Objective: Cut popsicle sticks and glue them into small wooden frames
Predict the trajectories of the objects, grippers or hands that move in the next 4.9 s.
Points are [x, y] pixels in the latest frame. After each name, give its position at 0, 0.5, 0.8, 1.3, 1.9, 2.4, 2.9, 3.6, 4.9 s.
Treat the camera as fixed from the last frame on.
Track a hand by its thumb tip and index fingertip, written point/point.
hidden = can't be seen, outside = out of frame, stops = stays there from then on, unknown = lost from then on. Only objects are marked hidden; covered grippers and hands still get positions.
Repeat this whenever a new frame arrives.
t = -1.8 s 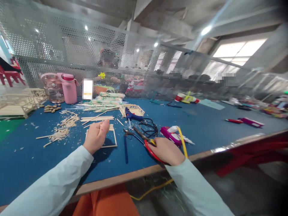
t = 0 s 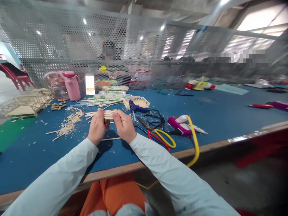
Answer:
bunch of short wooden sticks: [108, 115] [109, 116] [109, 115] [110, 120] [112, 124] [111, 122] [108, 122] [108, 121] [109, 118]
left hand: [103, 106]/[107, 124] [104, 108]/[105, 124] [102, 107]/[108, 122] [111, 110]/[115, 109] [115, 123]/[118, 125] [114, 118]/[115, 111] [112, 119]/[106, 106] [111, 118]/[104, 106] [113, 119]/[114, 117]
right hand: [113, 114]/[112, 121] [113, 114]/[112, 121] [113, 113]/[112, 121] [112, 112]/[111, 121] [110, 135]/[105, 120] [106, 129]/[106, 116] [105, 132]/[106, 111] [106, 127]/[106, 116] [106, 126]/[106, 114]

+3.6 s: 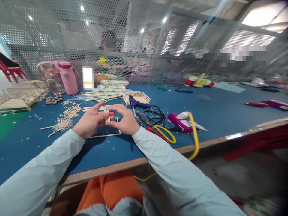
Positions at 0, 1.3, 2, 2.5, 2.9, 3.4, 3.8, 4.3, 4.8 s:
left hand: [111, 113]/[104, 101] [114, 114]/[114, 112] [114, 116]/[112, 116] [113, 115]/[113, 113] [114, 117]/[113, 106] [112, 117]/[105, 102] stops

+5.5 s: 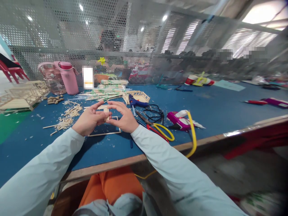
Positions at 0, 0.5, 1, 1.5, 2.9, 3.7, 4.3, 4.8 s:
scissors with red and yellow handles: [150, 124] [150, 124] [150, 124] [150, 124] [150, 124] [156, 128] [132, 123] [136, 110]
bunch of short wooden sticks: [106, 115] [109, 115] [107, 117] [107, 118] [105, 114] [110, 119] [113, 120] [115, 124]
left hand: [110, 113]/[104, 101] [109, 109]/[106, 103] [111, 115]/[103, 101] [112, 116]/[102, 99] [108, 111]/[98, 101] [114, 115]/[104, 99] [114, 125]/[103, 97] [119, 122]/[106, 102]
right hand: [106, 121]/[107, 109] [107, 121]/[105, 109] [105, 126]/[102, 112] [104, 127]/[101, 112] [138, 117]/[141, 120] [158, 133]/[153, 122] [130, 134]/[129, 120] [126, 120]/[128, 111]

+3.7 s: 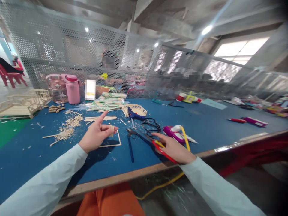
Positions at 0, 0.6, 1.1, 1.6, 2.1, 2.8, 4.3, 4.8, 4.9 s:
scissors with red and yellow handles: [154, 142] [133, 136] [138, 124] [124, 127] [125, 125] [118, 123] [132, 139] [148, 135] [157, 142]
bunch of short wooden sticks: [112, 131] [115, 132] [117, 136] [116, 137] [119, 140] [114, 139] [115, 140] [110, 128] [110, 128]
left hand: [117, 127]/[106, 111] [116, 137]/[106, 109] [121, 134]/[108, 113] [121, 136]/[109, 115] [121, 137]/[105, 112] [121, 138]/[119, 141] [118, 142]/[124, 143] [118, 129]/[115, 130] [118, 129]/[116, 131]
right hand: [156, 146]/[150, 135] [130, 147]/[129, 132] [128, 132]/[129, 124] [115, 134]/[115, 124] [117, 134]/[118, 123] [110, 134]/[110, 126] [130, 160]/[127, 136] [151, 141]/[148, 133] [160, 146]/[156, 141]

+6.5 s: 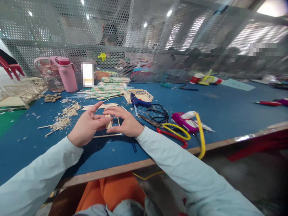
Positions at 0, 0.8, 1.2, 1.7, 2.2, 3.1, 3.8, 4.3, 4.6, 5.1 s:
bunch of short wooden sticks: [108, 121] [109, 113] [108, 116] [108, 119] [108, 120] [108, 118] [106, 127] [106, 128] [107, 127] [106, 125]
left hand: [112, 118]/[103, 102] [112, 118]/[101, 94] [112, 125]/[101, 93] [110, 126]/[106, 96] [111, 129]/[109, 98] [111, 118]/[113, 120] [108, 122]/[111, 124] [111, 121]/[113, 125] [110, 121]/[112, 114] [109, 123]/[101, 110]
right hand: [106, 134]/[102, 115] [107, 117]/[106, 125] [106, 118]/[102, 123] [106, 121]/[102, 128] [107, 119]/[103, 125] [103, 122]/[105, 129] [103, 137]/[102, 119] [104, 137]/[101, 121] [104, 134]/[102, 121] [103, 133]/[103, 121]

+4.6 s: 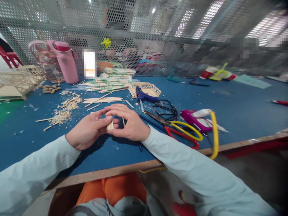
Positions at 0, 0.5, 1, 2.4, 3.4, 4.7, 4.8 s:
bunch of short wooden sticks: [110, 124] [109, 121] [105, 119] [109, 123] [108, 119] [113, 120] [116, 119]
left hand: [115, 117]/[116, 109] [113, 119]/[104, 104] [109, 115]/[102, 102] [114, 117]/[105, 105] [113, 114]/[103, 100] [114, 125]/[118, 107] [115, 126]/[120, 121]
right hand: [107, 132]/[105, 117] [106, 130]/[106, 117] [126, 136]/[129, 127] [106, 136]/[106, 115] [106, 139]/[105, 106] [116, 121]/[120, 126] [120, 122]/[124, 124]

